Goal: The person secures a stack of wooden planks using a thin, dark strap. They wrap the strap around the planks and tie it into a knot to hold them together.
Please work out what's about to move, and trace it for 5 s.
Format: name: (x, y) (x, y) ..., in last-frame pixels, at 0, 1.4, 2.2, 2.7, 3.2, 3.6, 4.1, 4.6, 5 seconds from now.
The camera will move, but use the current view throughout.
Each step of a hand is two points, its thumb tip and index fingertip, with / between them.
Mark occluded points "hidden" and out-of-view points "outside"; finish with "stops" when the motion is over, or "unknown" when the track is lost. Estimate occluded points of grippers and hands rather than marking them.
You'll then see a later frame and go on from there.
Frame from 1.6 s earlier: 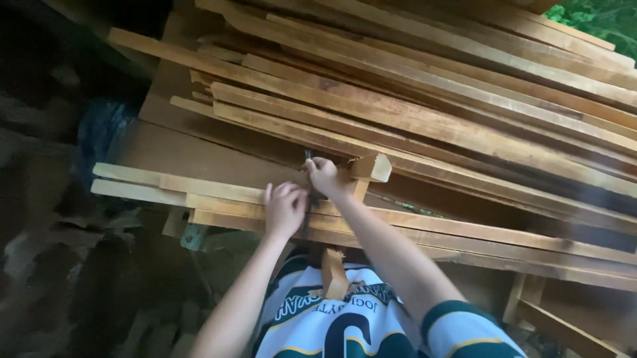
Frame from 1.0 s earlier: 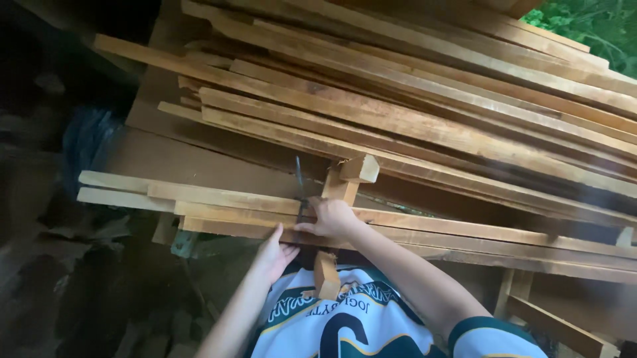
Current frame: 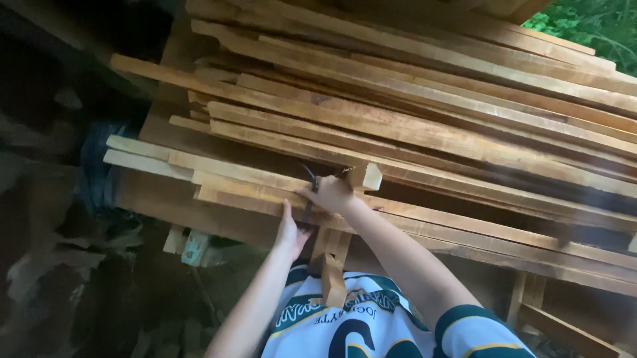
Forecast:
thin dark strap: (313, 191) (300, 200) stops
thin dark strap: hidden hidden hidden hidden hidden (109, 177) (148, 154) (245, 169) (344, 216)
left hand: (281, 185)/(296, 206) (315, 231)/(310, 192) (292, 225)/(296, 212) (134, 202)/(142, 197) (98, 182)/(89, 180) (96, 184)/(98, 183) (112, 189)/(118, 189) (189, 176)/(192, 176) (287, 216)/(291, 222)
right hand: (299, 194)/(319, 198) (349, 244)/(358, 204) (337, 225)/(355, 188) (171, 200)/(193, 181) (93, 194)/(106, 188) (99, 166)/(126, 167) (141, 149)/(146, 151) (244, 176)/(247, 187) (337, 218)/(334, 222)

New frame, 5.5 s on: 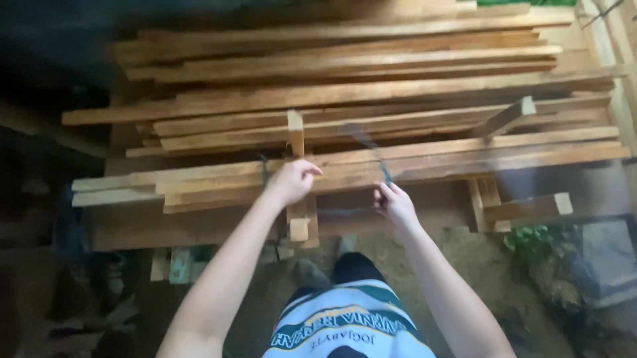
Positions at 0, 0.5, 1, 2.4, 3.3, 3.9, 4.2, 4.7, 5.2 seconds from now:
stack of wooden planks: (353, 171) (353, 171) (367, 176) (373, 176) (388, 172) (392, 169) (391, 168) (377, 173) (372, 174)
thin dark strap: (386, 181) (461, 162) (462, 161) (486, 160) (489, 159) (488, 158) (488, 158) (475, 164) (470, 190)
left hand: (310, 178)/(320, 177) (410, 166)/(394, 143) (430, 178)/(424, 135) (447, 137)/(420, 152) (474, 130)/(437, 154) (469, 134)/(440, 148) (467, 135)/(439, 149) (432, 187)/(428, 143) (431, 188)/(427, 146)
right hand: (382, 183)/(377, 185) (460, 170)/(447, 183) (454, 147)/(438, 170) (491, 151)/(457, 167) (492, 152)/(460, 168) (492, 143)/(459, 169) (493, 142)/(458, 169) (471, 151)/(450, 175) (466, 191)/(457, 195)

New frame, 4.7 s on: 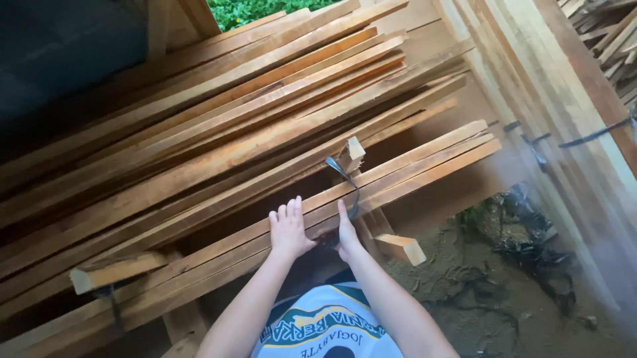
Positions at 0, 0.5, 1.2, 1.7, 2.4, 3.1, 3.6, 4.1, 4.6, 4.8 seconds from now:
stack of wooden planks: (257, 247) (252, 252) (247, 254) (253, 252) (248, 251) stops
thin dark strap: (355, 202) (356, 234) (336, 252) (328, 247) (322, 234) (322, 210) (322, 187) (320, 177) (320, 180) (319, 183)
left hand: (316, 244)/(297, 198) (317, 243)/(300, 199) (314, 214)/(301, 201) (306, 202)/(295, 209) (308, 196)/(301, 203) (306, 187)/(307, 192) (292, 184)/(307, 186) (315, 191)/(315, 197) (309, 198)/(312, 196) (307, 194)/(310, 193)
right hand: (340, 197)/(340, 214) (350, 239)/(346, 241) (342, 253)/(341, 258) (332, 238)/(323, 239) (330, 249)/(329, 259) (319, 204)/(313, 199) (308, 200)/(306, 201) (303, 202)/(303, 202) (318, 201)/(310, 192) (314, 204)/(308, 201)

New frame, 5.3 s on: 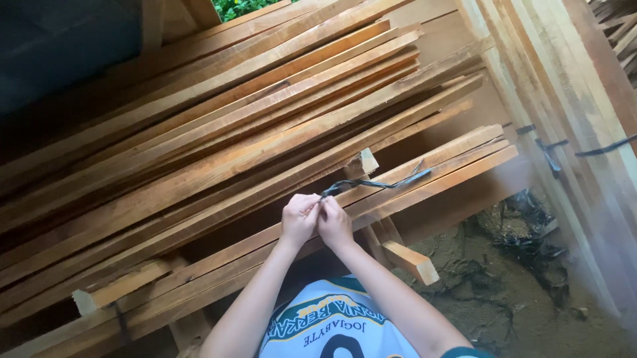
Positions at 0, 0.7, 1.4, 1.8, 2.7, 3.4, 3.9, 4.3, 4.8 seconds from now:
thin dark strap: (330, 191) (319, 183) (322, 189) (320, 189) (314, 194) (317, 186) (319, 193) (320, 194) (323, 197)
left hand: (320, 204)/(323, 202) (309, 190)/(318, 201) (316, 204)/(319, 199) (315, 200)/(318, 199) (314, 193)/(317, 197) (312, 184)/(318, 194) (312, 192)/(318, 200) (331, 199)/(327, 210) (325, 197)/(324, 212)
right hand: (316, 209)/(318, 207) (320, 201)/(315, 207) (319, 206)/(326, 206) (326, 208)/(318, 201) (317, 210)/(318, 206) (322, 218)/(320, 220) (327, 222)/(325, 224) stops

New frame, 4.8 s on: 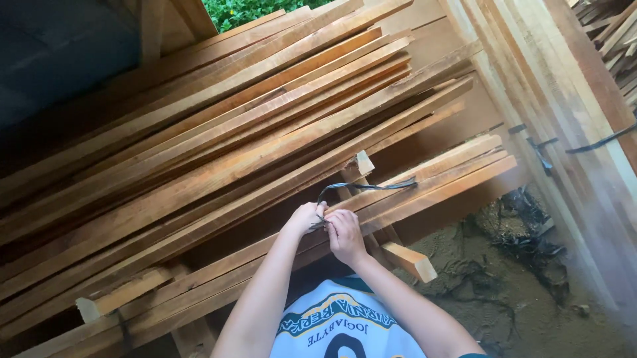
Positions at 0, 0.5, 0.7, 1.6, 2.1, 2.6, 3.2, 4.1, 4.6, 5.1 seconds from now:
thin dark strap: (322, 199) (324, 195) (321, 196) (320, 203) (320, 208) (322, 207) (333, 206) (327, 208) (317, 207) (319, 211)
left hand: (325, 199)/(325, 214) (321, 200)/(325, 207) (318, 196)/(325, 209) (324, 197)/(328, 210) (318, 201)/(323, 207) (326, 200)/(327, 212) (330, 212)/(330, 218) (329, 216)/(328, 228) (325, 205)/(327, 217) (319, 203)/(327, 215)
right hand: (326, 223)/(326, 226) (329, 205)/(328, 216) (324, 209)/(324, 217) (321, 234)/(322, 237) (321, 239)/(323, 241) (327, 222)/(329, 233) (361, 214)/(344, 226) (314, 248)/(314, 246) (318, 227)/(317, 225) (322, 239)/(322, 240)

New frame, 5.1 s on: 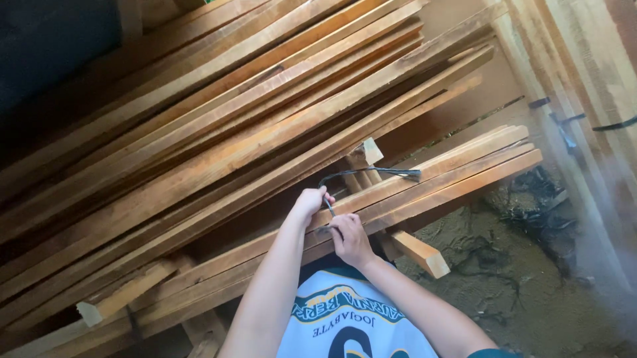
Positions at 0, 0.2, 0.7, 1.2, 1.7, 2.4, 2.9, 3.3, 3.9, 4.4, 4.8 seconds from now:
stack of wooden planks: (269, 259) (269, 259) (269, 259) (276, 248) (280, 245) (273, 247) (265, 256) stops
left hand: (325, 187)/(333, 199) (320, 184)/(327, 193) (318, 182)/(323, 196) (336, 203)/(328, 212) (333, 205)/(330, 204) (333, 203)/(324, 211) (333, 194)/(328, 210) (326, 194)/(334, 203) (326, 198)/(329, 206) (323, 187)/(329, 197) (320, 183)/(327, 194)
right hand: (329, 227)/(328, 228) (328, 227)/(328, 229) (328, 230)/(331, 233) (328, 228)/(330, 226) (334, 224)/(330, 219) (328, 220)/(329, 221) (317, 228)/(324, 218) (343, 211)/(331, 217) (332, 218)/(335, 207) (330, 218)/(336, 226) (331, 220)/(337, 228)

